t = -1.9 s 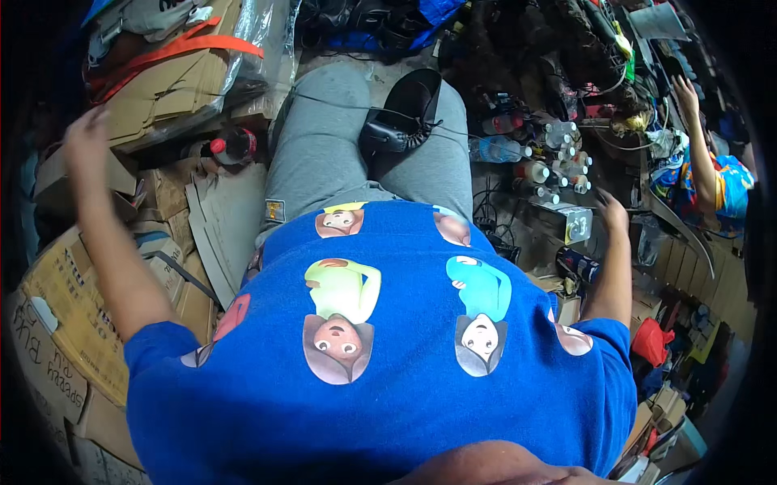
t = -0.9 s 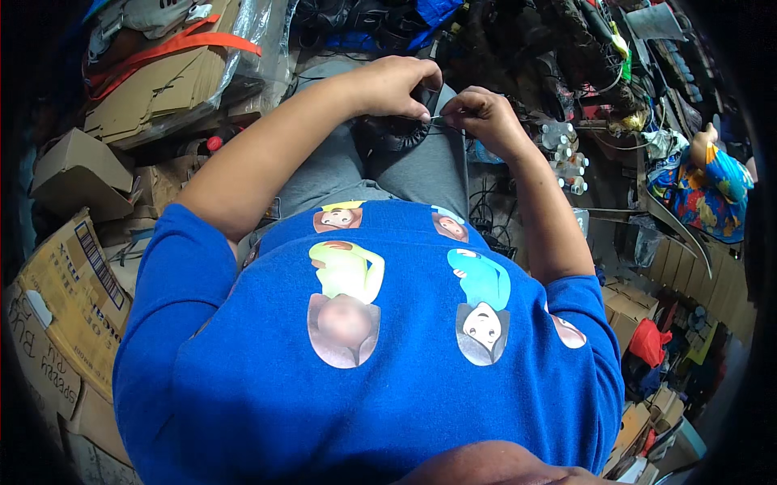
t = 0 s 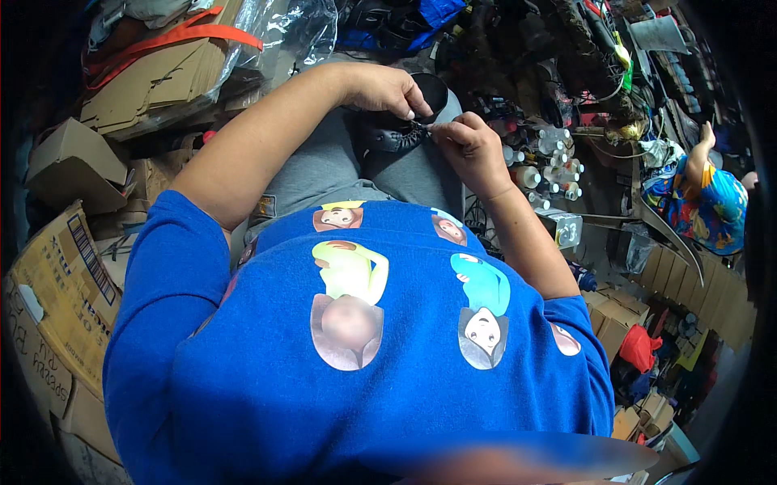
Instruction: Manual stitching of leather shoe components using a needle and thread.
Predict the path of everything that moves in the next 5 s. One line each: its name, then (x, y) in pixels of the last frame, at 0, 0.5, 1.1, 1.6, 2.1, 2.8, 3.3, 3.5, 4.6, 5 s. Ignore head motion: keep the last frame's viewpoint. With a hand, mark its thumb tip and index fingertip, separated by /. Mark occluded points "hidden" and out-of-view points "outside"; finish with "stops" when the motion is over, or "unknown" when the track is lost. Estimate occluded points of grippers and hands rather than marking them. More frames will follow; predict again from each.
black stitching thread: (460, 184) (430, 146) (368, 77) (331, 89) (294, 83) (294, 83) (300, 74) (432, 141) (436, 144) (379, 111)
left hand: (409, 120)/(425, 117) (412, 116)/(428, 103) (321, 20)/(348, 32) (240, 67)/(252, 51) (393, 156)/(401, 132) (428, 117)/(421, 103) (434, 113)/(426, 103) (422, 115)/(428, 107) (420, 117)/(436, 106) (410, 106)/(437, 90)
right hand: (438, 143)/(434, 132) (431, 130)/(429, 123) (512, 97)/(493, 94) (502, 174)/(504, 155) (435, 107)/(450, 101) (444, 121)/(454, 128) (451, 151)/(471, 173) (451, 149)/(443, 134) (443, 138)/(432, 128) (431, 137)/(428, 123)

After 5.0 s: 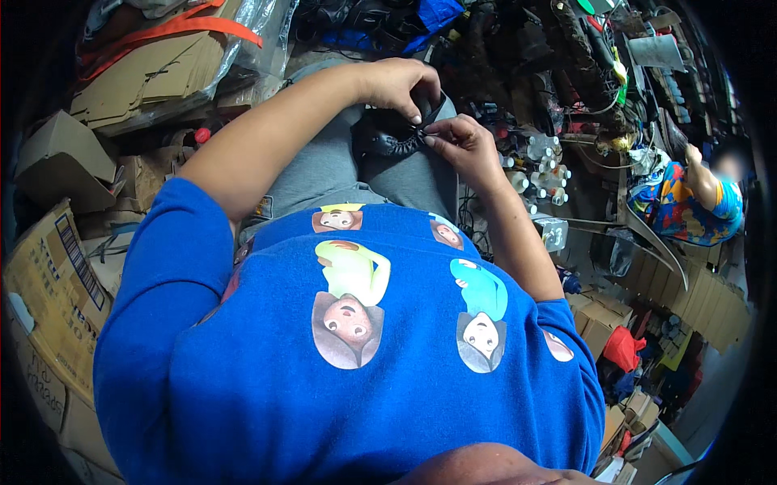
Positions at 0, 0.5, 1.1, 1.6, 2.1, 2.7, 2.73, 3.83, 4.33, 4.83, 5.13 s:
black leather shoe upper: (393, 129) (410, 125) (411, 127) (412, 127) (411, 136) (421, 130) (420, 130) (418, 123) (415, 130) (435, 126) (442, 126)
black stitching thread: (382, 115) (316, 79) (316, 79) (316, 79) (316, 79) (316, 79) (316, 79) (316, 79) (316, 79) (327, 75) (331, 78)
steel sewing needle: (421, 132) (421, 132) (422, 133) (423, 133) (420, 130) (428, 133) (429, 133) (426, 129) (435, 129) (443, 130) (442, 133)
left hand: (410, 110)/(437, 96) (371, 121)/(386, 118) (383, 117)/(396, 115) (383, 120)/(396, 120) (394, 121)/(405, 119) (406, 125)/(405, 116) (405, 123)/(403, 115) (391, 124)/(399, 111) (407, 125)/(404, 116) (397, 121)/(398, 116) (397, 122)/(399, 117)
right hand: (429, 142)/(427, 128) (433, 158)/(423, 138) (449, 142)/(427, 130) (447, 144)/(428, 131) (440, 143)/(423, 127) (433, 142)/(424, 124) (434, 142)/(425, 124) (430, 139)/(425, 121) (421, 126)/(427, 124) (455, 148)/(458, 148) (475, 114)/(481, 110)

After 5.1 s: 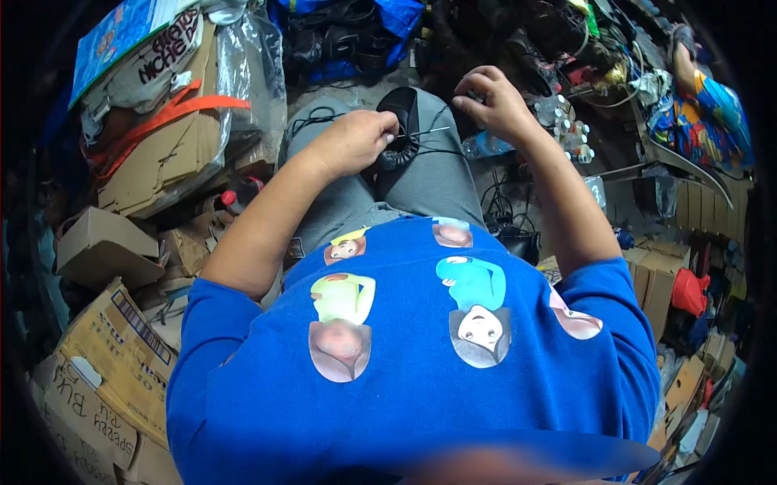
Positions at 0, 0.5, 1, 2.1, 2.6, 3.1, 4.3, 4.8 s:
black leather shoe upper: (401, 130) (383, 133) (383, 133) (383, 133) (392, 145) (391, 142) (379, 148) (390, 142)
black stitching thread: (316, 116) (319, 115) hidden (324, 148) (461, 153) hidden hidden (304, 128)
left hand: (389, 135)/(390, 129) (336, 146)/(341, 139) (385, 157)/(385, 161) (271, 156)/(271, 152) (408, 135)/(403, 116) (405, 134)/(411, 124) (401, 131)/(403, 121) (384, 132)/(379, 119)
right hand: (459, 101)/(464, 95) (448, 132)/(445, 126) (408, 123)/(404, 125) (473, 131)/(475, 133) (437, 126)/(430, 120) (432, 144)/(425, 134) (422, 133)/(419, 128) (434, 125)/(440, 117)

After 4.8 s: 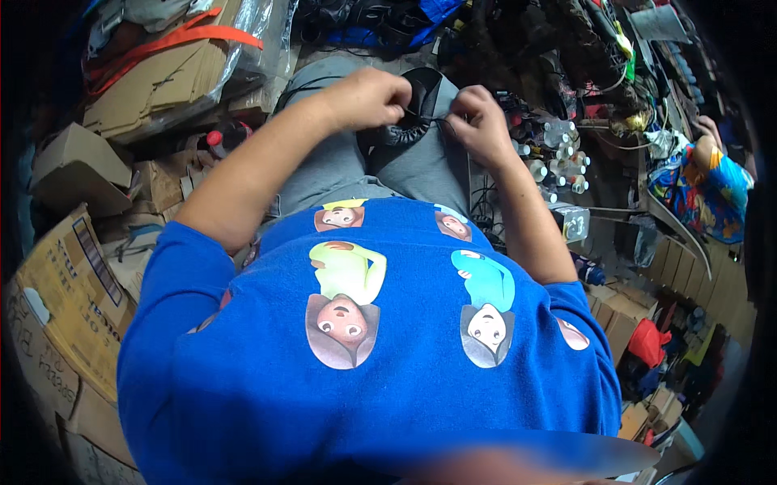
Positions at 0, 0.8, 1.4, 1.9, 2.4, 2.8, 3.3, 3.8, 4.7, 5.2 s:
black leather shoe upper: (409, 116) (393, 111) (416, 117) (410, 126) (405, 115) (399, 115) (400, 115) (403, 117) stops
black stitching thread: (316, 82) (444, 124) (303, 90) (303, 90) (457, 158) (454, 159) (459, 154) (404, 123) (305, 81) (305, 81)
left hand: (396, 108)/(394, 95) (313, 52)/(313, 56) (397, 146)/(408, 125) (436, 117)/(440, 85) (429, 104)/(434, 91) (418, 106)/(439, 99) (425, 105)/(442, 100) (416, 103)/(438, 95) (389, 111)/(402, 109) (399, 111)/(410, 108)
right hand: (447, 116)/(455, 110) (510, 145)/(502, 143) (432, 107)/(452, 99) (440, 135)/(449, 141) (460, 141)/(450, 127) (459, 137)/(447, 125) (457, 131)/(443, 119) (440, 130)/(435, 119) (454, 129)/(435, 118) (448, 133)/(432, 117)

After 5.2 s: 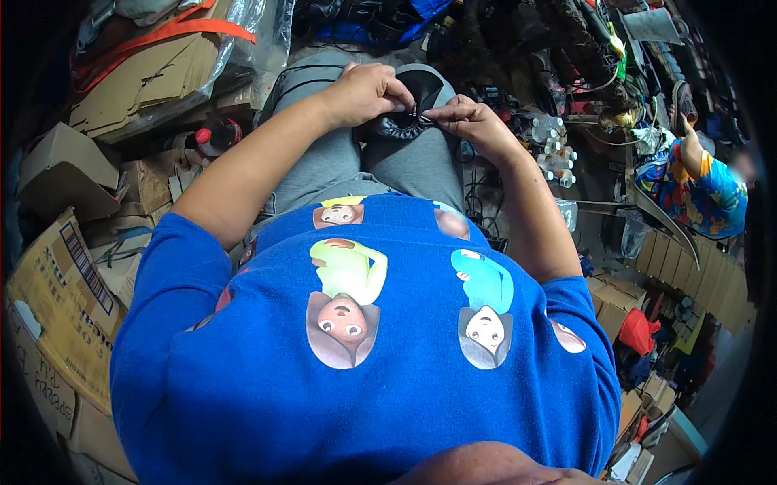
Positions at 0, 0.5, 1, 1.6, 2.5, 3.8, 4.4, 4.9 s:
black leather shoe upper: (404, 116) (412, 109) (412, 104) (414, 102) (396, 108) stops
black stitching thread: (300, 75) (300, 75) (308, 71) (317, 67) (430, 112) (427, 126) (440, 110) (427, 99)
steel sewing needle: (416, 110) (409, 105) (405, 106) hidden hidden hidden (512, 75) hidden
steel sewing needle: (422, 116) (424, 115) (439, 113) hidden hidden hidden hidden hidden
left hand: (393, 108)/(405, 105) (403, 115)/(405, 104) (392, 106)/(388, 98) (395, 103)/(396, 98) (286, 114)/(290, 106) (331, 102)/(330, 99) (383, 67)/(389, 75) (290, 58)/(299, 71)
right hand: (442, 130)/(426, 113) (428, 120)/(426, 110) (446, 126)/(453, 126) (463, 106)/(465, 99) (538, 122)/(538, 122) (458, 126)/(459, 116) (536, 85)/(524, 80) (615, 91)/(603, 91)

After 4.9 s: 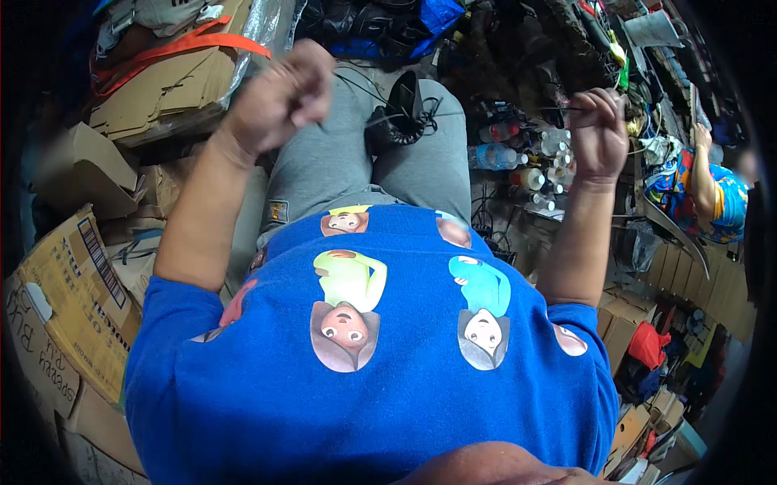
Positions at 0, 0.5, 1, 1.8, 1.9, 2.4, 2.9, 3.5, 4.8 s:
black stitching thread: (427, 113) (328, 113) (427, 123) (458, 158) (460, 157) (451, 131) (467, 161) hidden (440, 121)
left hand: (300, 75)/(308, 87) (169, 137)/(162, 127) (355, 130)/(355, 115) (406, 113)/(412, 88) (429, 110)/(434, 86) (430, 126)/(425, 111) (427, 121)/(431, 114) (415, 121)/(429, 119) (348, 106)/(359, 93)
right hand: (612, 97)/(600, 98) (610, 188)/(613, 175) (430, 111)/(442, 111) (438, 132)/(439, 131) (441, 128)/(445, 136) (468, 127)/(463, 118) (445, 132)/(440, 122) (442, 140)/(435, 126) (473, 108)/(468, 108)

